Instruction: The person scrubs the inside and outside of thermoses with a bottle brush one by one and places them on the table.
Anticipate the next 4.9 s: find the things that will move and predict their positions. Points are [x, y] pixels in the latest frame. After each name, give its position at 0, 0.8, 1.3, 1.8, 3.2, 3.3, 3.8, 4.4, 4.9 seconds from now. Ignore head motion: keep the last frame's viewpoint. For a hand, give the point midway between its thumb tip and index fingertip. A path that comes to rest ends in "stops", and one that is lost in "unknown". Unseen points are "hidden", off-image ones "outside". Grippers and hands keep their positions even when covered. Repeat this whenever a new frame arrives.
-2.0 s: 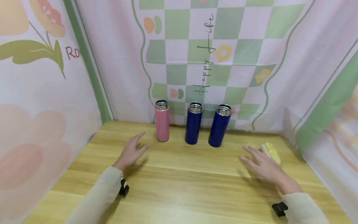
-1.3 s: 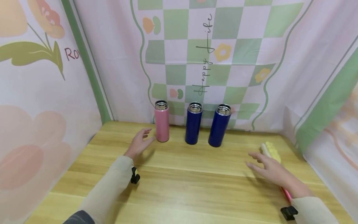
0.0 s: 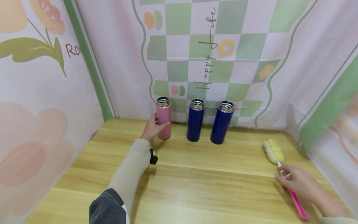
pink thermos: [164, 119] [164, 119] [163, 119] [164, 119] [164, 123] [165, 124] [166, 125] [169, 130] [171, 136]
bottle brush with pink handle and yellow sponge: [285, 174] [284, 174] [285, 172] [287, 170] [278, 151] [277, 149] [277, 150] [274, 151] [268, 148]
left hand: [171, 117] [171, 118] [171, 118] [172, 117] [172, 123] [172, 123] [172, 128] [173, 133] [174, 138]
right hand: [283, 173] [294, 185] unknown

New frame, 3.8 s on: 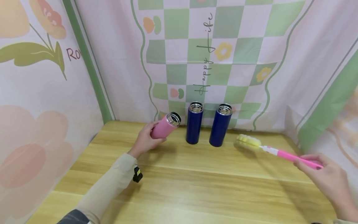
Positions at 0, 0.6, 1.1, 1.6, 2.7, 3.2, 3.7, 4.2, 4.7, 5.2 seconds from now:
pink thermos: [165, 127] [168, 132] [170, 138] [172, 143] [176, 146] [176, 146] [176, 146] [176, 145] [178, 145] [186, 146]
bottle brush with pink handle and yellow sponge: [274, 152] [271, 153] [265, 149] [257, 146] [241, 142] [236, 142] [232, 142] [226, 141] [218, 140] [204, 145]
left hand: [171, 130] [172, 135] [173, 140] [175, 144] [180, 147] [180, 147] [180, 147] [181, 147] [182, 146] [189, 147]
right hand: [305, 161] [303, 152] [298, 146] [290, 143] [274, 138] [270, 139] [266, 138] [258, 136] [251, 136] [236, 139]

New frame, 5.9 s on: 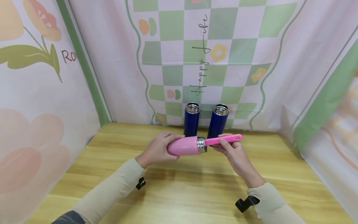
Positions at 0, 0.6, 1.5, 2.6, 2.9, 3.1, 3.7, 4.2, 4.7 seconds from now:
pink thermos: [185, 146] [180, 143] [176, 143] [177, 144] [178, 145] [178, 145] [185, 144] [184, 144] [182, 144]
bottle brush with pink handle and yellow sponge: [200, 144] [208, 140] [217, 139] [220, 141] [217, 142] [214, 141] [200, 142] [198, 142] [205, 141]
left hand: [189, 147] [183, 145] [179, 144] [181, 145] [181, 146] [182, 146] [188, 145] stops
right hand: [226, 138] [237, 134] [249, 133] [251, 135] [247, 136] [244, 136] [228, 136] [223, 138] [232, 136]

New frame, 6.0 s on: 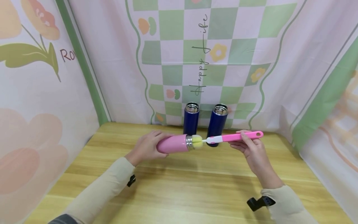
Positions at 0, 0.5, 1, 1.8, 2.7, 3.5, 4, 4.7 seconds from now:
bottle brush with pink handle and yellow sponge: [216, 139] [221, 139] [225, 138] [235, 136] [229, 132] [230, 137] [230, 142] [230, 142]
right hand: [247, 134] [252, 132] [256, 132] [266, 130] [258, 129] [258, 131] stops

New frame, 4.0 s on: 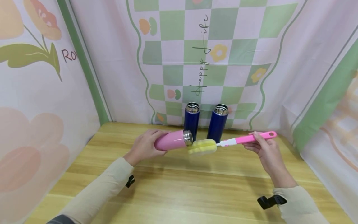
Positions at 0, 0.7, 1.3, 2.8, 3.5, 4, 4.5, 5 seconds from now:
bottle brush with pink handle and yellow sponge: [230, 142] [231, 142] [231, 135] [233, 133] [235, 135] [235, 134] [232, 132] [227, 131]

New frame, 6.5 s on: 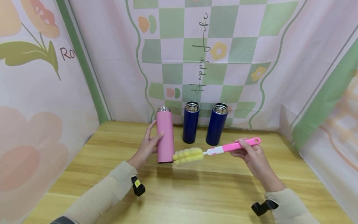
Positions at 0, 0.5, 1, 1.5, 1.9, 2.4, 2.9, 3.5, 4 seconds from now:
pink thermos: [165, 136] [166, 138] [167, 142] [169, 144] [170, 145] [172, 145] [169, 141] [165, 137] [164, 137]
bottle brush with pink handle and yellow sponge: [218, 150] [217, 146] [217, 144] [221, 136] [222, 132] [224, 128] [219, 133] [218, 147] [217, 148]
left hand: [166, 126] [168, 128] [172, 133] [175, 137] [175, 137] [174, 137] [170, 133] [165, 130] [168, 131]
right hand: [245, 142] [245, 139] [245, 137] [250, 132] [252, 129] [253, 126] [247, 130] [245, 139] [244, 140]

